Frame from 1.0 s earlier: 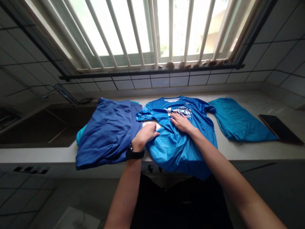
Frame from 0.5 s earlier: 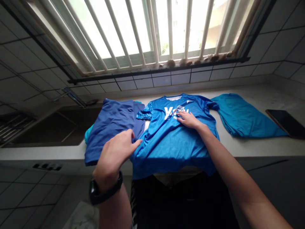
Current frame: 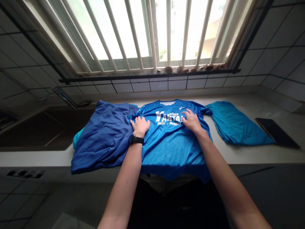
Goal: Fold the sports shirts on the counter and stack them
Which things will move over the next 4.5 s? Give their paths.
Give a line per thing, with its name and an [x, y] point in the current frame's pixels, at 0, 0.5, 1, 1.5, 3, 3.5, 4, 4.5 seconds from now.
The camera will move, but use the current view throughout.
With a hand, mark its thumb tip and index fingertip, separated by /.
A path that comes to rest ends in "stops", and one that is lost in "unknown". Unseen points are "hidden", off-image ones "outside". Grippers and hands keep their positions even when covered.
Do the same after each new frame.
left hand: [149, 120]/[145, 119] [163, 125]/[163, 120] [159, 122]/[157, 117] [158, 121]/[157, 122] [165, 126]/[165, 128] stops
right hand: [182, 118]/[181, 113] [184, 118]/[185, 113] [189, 118]/[192, 114] [193, 117]/[193, 117] [184, 118]/[185, 113] [191, 121]/[185, 117] [200, 110]/[195, 107] [203, 115]/[204, 112]

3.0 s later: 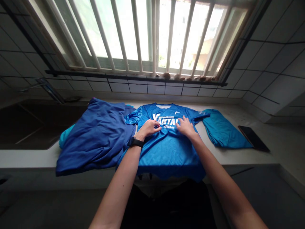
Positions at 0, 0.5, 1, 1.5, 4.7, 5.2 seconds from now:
right hand: [179, 122]/[180, 117] [185, 125]/[180, 121] [194, 115]/[189, 112] [196, 120]/[197, 117] [209, 113]/[216, 112] [196, 125]/[193, 122]

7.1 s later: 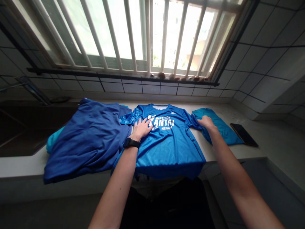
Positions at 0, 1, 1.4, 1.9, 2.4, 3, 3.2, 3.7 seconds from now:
right hand: [198, 121]/[199, 122] [169, 123]/[170, 119] [186, 126]/[184, 122] [195, 120]/[202, 117] [182, 118]/[179, 113] [186, 116]/[183, 117] [185, 126]/[181, 122] [178, 121]/[176, 124]

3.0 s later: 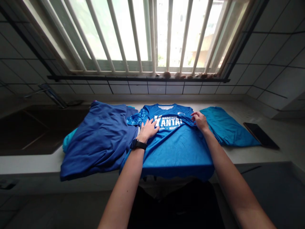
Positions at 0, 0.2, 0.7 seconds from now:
right hand: [194, 116]/[190, 117] [193, 126]/[188, 122] [185, 121]/[184, 124]

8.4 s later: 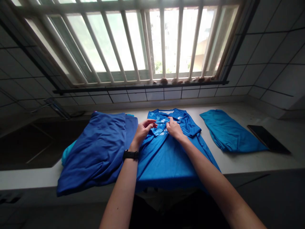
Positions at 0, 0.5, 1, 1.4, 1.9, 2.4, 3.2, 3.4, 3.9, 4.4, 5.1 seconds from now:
left hand: [154, 124]/[157, 122] [154, 131]/[156, 129] [153, 131]/[155, 132] [155, 131]/[156, 132] [147, 130]/[147, 130] [153, 133]/[152, 130] [152, 131]/[150, 129] [152, 131]/[150, 129] [152, 128]/[151, 130] [153, 130]/[154, 133] [153, 127]/[153, 129]
right hand: [168, 123]/[167, 118] [163, 127]/[162, 123] [173, 119]/[169, 119] [178, 124]/[178, 124] [189, 122]/[187, 121] [181, 124]/[180, 122] [167, 127]/[165, 126] [168, 127]/[165, 126] [178, 122]/[177, 118] [181, 122]/[183, 121] [180, 125]/[179, 126]

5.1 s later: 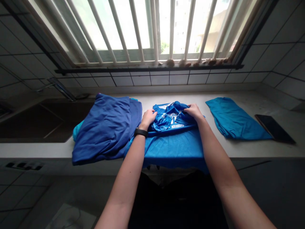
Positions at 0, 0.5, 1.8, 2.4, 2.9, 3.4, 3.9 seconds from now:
blue marathon shirt with white lettering: [173, 132] [172, 131] [171, 136] [172, 121] [171, 128] [170, 131] [170, 139]
left hand: [156, 112]/[156, 114] [150, 108]/[147, 105] [155, 109]/[157, 110] [159, 77]/[162, 76] [149, 97]/[151, 97] [149, 103]/[151, 103] [144, 127]/[149, 126]
right hand: [184, 111]/[183, 112] [187, 100]/[184, 100] [183, 109]/[180, 111] [192, 77]/[188, 80] [189, 91]/[187, 98] [191, 98]/[187, 103] [201, 130]/[195, 132]

